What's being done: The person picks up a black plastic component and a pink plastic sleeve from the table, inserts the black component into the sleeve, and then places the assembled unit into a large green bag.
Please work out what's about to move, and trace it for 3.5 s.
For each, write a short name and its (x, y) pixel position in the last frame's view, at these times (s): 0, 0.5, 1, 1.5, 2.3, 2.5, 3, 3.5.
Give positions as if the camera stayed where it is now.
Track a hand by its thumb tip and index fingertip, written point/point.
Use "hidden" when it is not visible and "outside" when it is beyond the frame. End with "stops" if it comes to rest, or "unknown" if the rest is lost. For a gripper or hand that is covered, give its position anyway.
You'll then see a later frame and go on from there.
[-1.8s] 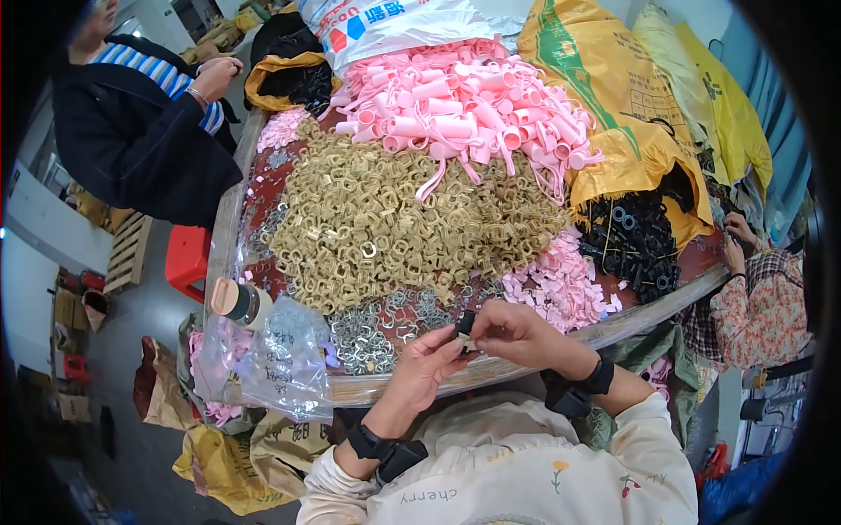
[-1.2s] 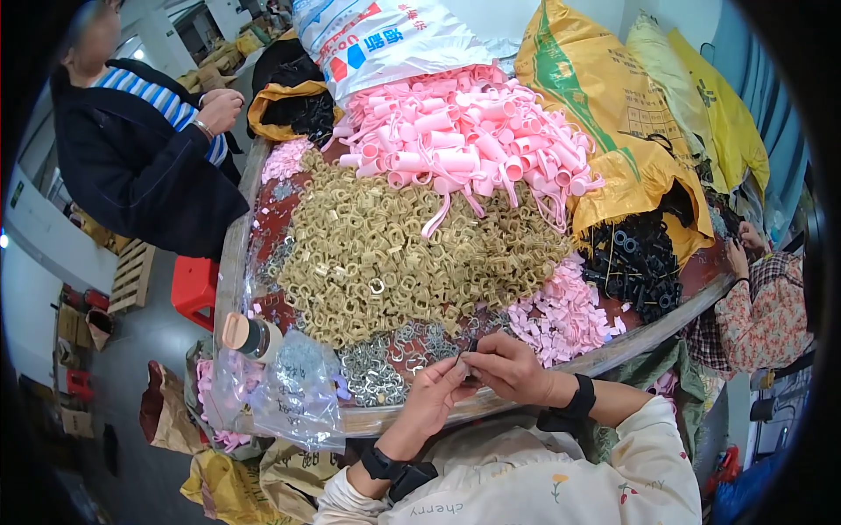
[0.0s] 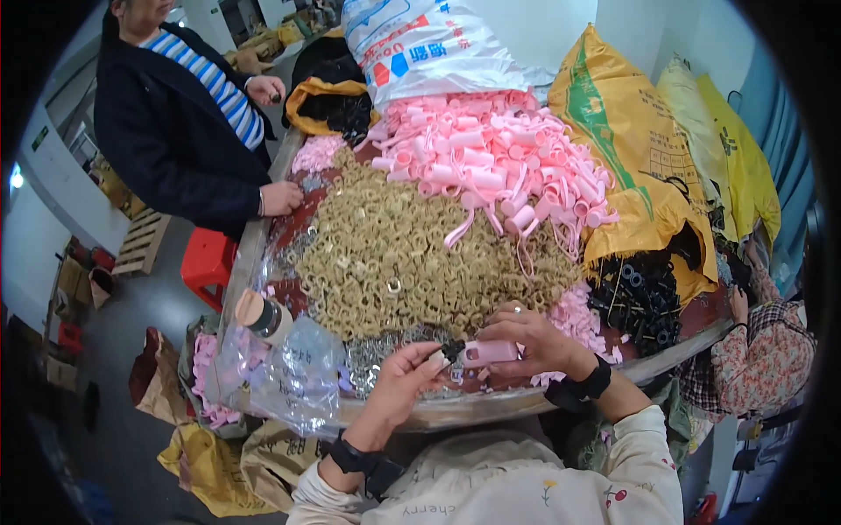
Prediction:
black plastic component with tan collar: (448, 353) (451, 395) (479, 406) hidden hidden hidden hidden hidden
pink plastic sleeve: (490, 352) (487, 394) (491, 409) (611, 391) hidden hidden hidden hidden
black plastic component: hidden hidden hidden hidden hidden (584, 345) (374, 372) (379, 380)
left hand: (436, 361)/(440, 347) (453, 400)/(459, 385) (468, 403)/(472, 385) (485, 390)/(478, 361) (501, 386)/(500, 359) (527, 385)/(527, 349) (373, 374)/(378, 359) (378, 385)/(384, 369)
right hand: (493, 368)/(485, 339) (489, 410)/(481, 380) (490, 430)/(468, 393) (598, 402)/(609, 377) (652, 306)/(658, 303) (584, 343)/(589, 333) (433, 370)/(431, 362) (423, 369)/(421, 361)

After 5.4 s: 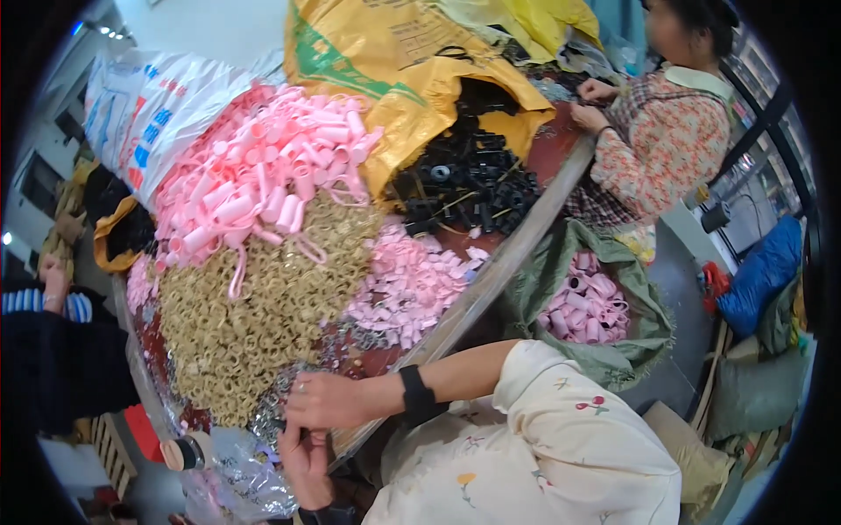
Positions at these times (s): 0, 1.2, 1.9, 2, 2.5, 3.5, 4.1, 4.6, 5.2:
black plastic component: hidden (312, 412) (328, 428) (327, 429) (299, 429) (289, 422) (286, 424) (295, 418) (312, 419)
left hand: (292, 415)/(296, 412) (301, 421)/(308, 400) (318, 425)/(327, 406) (317, 427)/(325, 407) (297, 443)/(303, 424) (288, 437)/(291, 423) (287, 438)/(289, 424) (294, 434)/(297, 417) (311, 429)/(315, 410)
right hand: (309, 424)/(304, 417) (323, 419)/(321, 414) (332, 423)/(327, 421) (331, 423)/(326, 421) (293, 416)/(284, 413) (301, 403)/(316, 412) (307, 415)/(318, 414) (307, 408)/(309, 403) (325, 421)/(319, 419)

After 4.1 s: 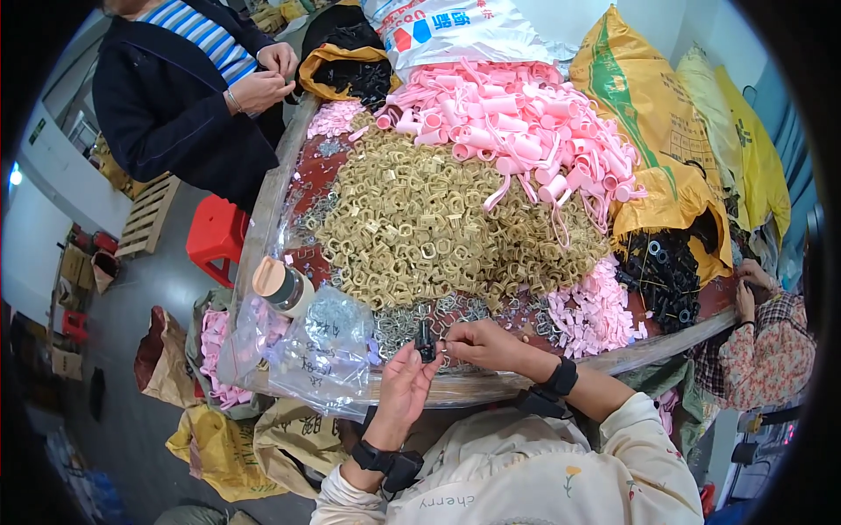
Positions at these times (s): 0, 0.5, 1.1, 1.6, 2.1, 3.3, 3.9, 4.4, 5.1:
black plastic component: (424, 341) (438, 342) (462, 355) (467, 355) (470, 346) (483, 338) (485, 339) (488, 339) (493, 346)
tan plastic collar: hidden hidden hidden hidden hidden (503, 334) (490, 354) stops
small metal clip: (442, 340) (460, 339) hidden hidden hidden hidden hidden hidden hidden
left hand: (414, 353)/(425, 343) (426, 355)/(437, 342) (449, 362)/(461, 349) (452, 365)/(466, 359) (457, 356)/(469, 351) (472, 350)/(484, 338) (477, 356)/(484, 339) (479, 354)/(487, 340) (480, 353)/(489, 345)
right hand: (448, 347)/(453, 353) (467, 343)/(471, 340) (476, 365)/(479, 360) (483, 364)/(489, 346) (555, 292)/(556, 282) (510, 337)/(502, 330) (501, 350)/(498, 344) (497, 346)/(503, 346) (499, 343)/(502, 339)

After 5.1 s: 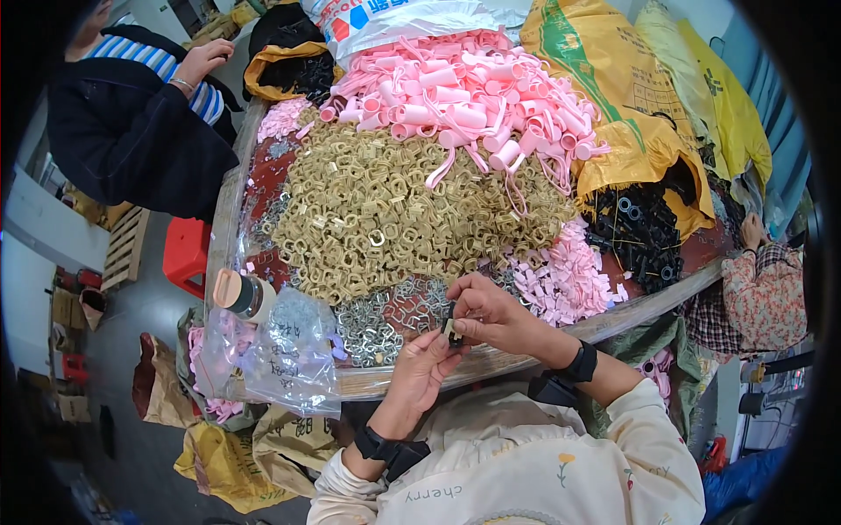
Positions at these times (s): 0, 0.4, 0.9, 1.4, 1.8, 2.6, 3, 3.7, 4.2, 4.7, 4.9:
black plastic component: (453, 328) (453, 334) (457, 331) (453, 328) (451, 326) (470, 321) (470, 318) (434, 316) (442, 327) (463, 336) (455, 335)
pink plastic sleeve with strap: (506, 155) (506, 155) (506, 155) (506, 155) (506, 155) (506, 155) (506, 155) (507, 145) (480, 312) (481, 329) (473, 331)
tan plastic collar: (452, 331) (453, 336) (457, 341) (453, 334) (450, 334) (459, 330) (464, 328) (429, 327) hidden hidden hidden
small pink plastic button: hidden hidden hidden hidden hidden (470, 327) (465, 325) (430, 327) hidden hidden hidden
left hand: (441, 338)/(452, 327) (436, 340)/(452, 332) (444, 341)/(457, 335) (443, 337)/(454, 330) (440, 337)/(450, 328) (457, 328)/(468, 318) (453, 325)/(468, 318) (422, 326)/(429, 312) (443, 328)/(448, 308) (447, 335)/(453, 317) (441, 332)/(445, 315)
right hand: (458, 326)/(461, 320) (463, 332)/(464, 328) (466, 334)/(467, 320) (539, 293)/(540, 285) (532, 283)/(535, 279) (473, 337)/(478, 314) (483, 315)/(485, 299) (517, 176)/(521, 162) (488, 314)/(480, 293) (483, 336)/(478, 311) (477, 346)/(473, 315)

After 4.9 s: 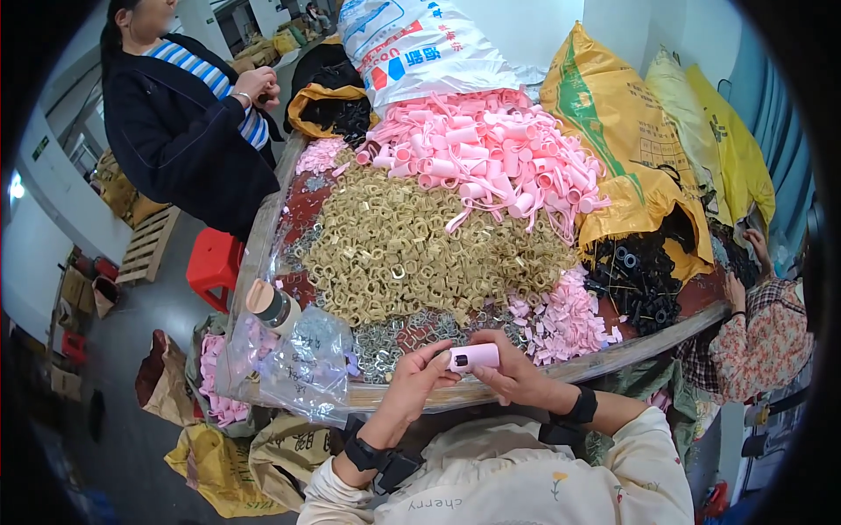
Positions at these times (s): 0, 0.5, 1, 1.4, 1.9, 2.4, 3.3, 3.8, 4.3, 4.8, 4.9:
black plastic component: (459, 360) (486, 374) hidden hidden hidden hidden hidden hidden hidden hidden hidden
pink plastic sleeve with strap: (474, 357) (497, 377) (650, 392) (573, 381) (513, 394) (640, 408) hidden hidden hidden hidden hidden
black plastic component: hidden hidden hidden hidden hidden hidden (594, 293) (484, 368) (442, 354) (436, 350) (436, 350)
left hand: (446, 355)/(451, 343) (471, 363)/(474, 345) (481, 357)/(479, 344) (506, 337)/(507, 323) (493, 338)/(512, 301) (497, 337)/(500, 323) (493, 352)/(498, 343) (479, 346)/(496, 344) (431, 350)/(444, 335) (427, 354)/(434, 336) (428, 354)/(434, 335)
right hand: (477, 369)/(476, 343) (492, 404)/(460, 363) (644, 388)/(650, 381) (566, 391)/(565, 370) (501, 409)/(488, 384) (629, 411)/(636, 402) (588, 307)/(599, 299) (493, 372)/(493, 360) (485, 332)/(487, 327) stops

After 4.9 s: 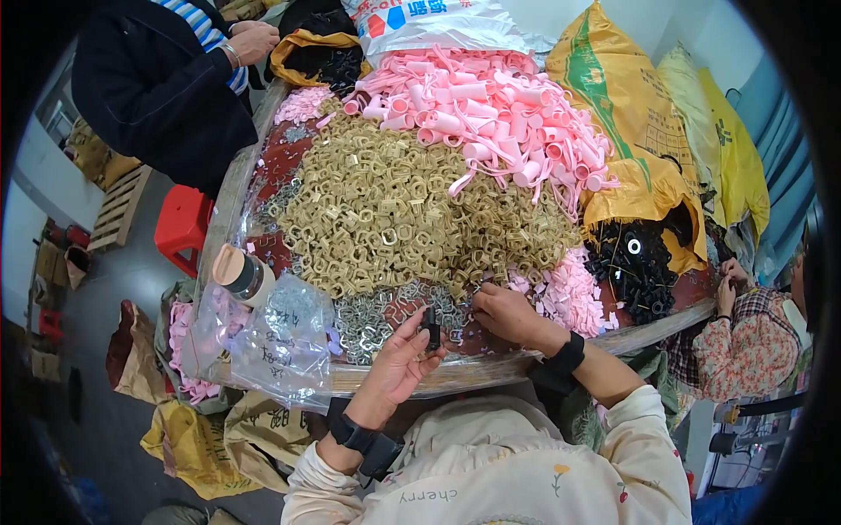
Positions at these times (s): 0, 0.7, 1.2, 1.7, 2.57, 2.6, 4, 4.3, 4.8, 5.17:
black plastic component: (431, 328) (441, 329) (452, 340) (450, 350) (437, 346) (433, 345) (382, 337) (404, 341) (415, 349) (417, 351)
left hand: (423, 333)/(428, 310) (431, 339)/(440, 322) (440, 350)/(452, 336) (443, 360)/(454, 344) (427, 355)/(442, 342) (423, 355)/(439, 342) (372, 351)/(385, 341) (389, 354)/(403, 346) (403, 361)/(416, 351) (407, 357)/(421, 351)
right hand: (480, 314)/(483, 307) (482, 323)/(484, 318) (463, 355)/(468, 349) (458, 363)/(468, 360) (447, 349)/(449, 344) (446, 343)/(448, 337) (417, 330)/(420, 329) (426, 347)/(429, 343) (436, 366)/(433, 355) (432, 365)/(430, 349)

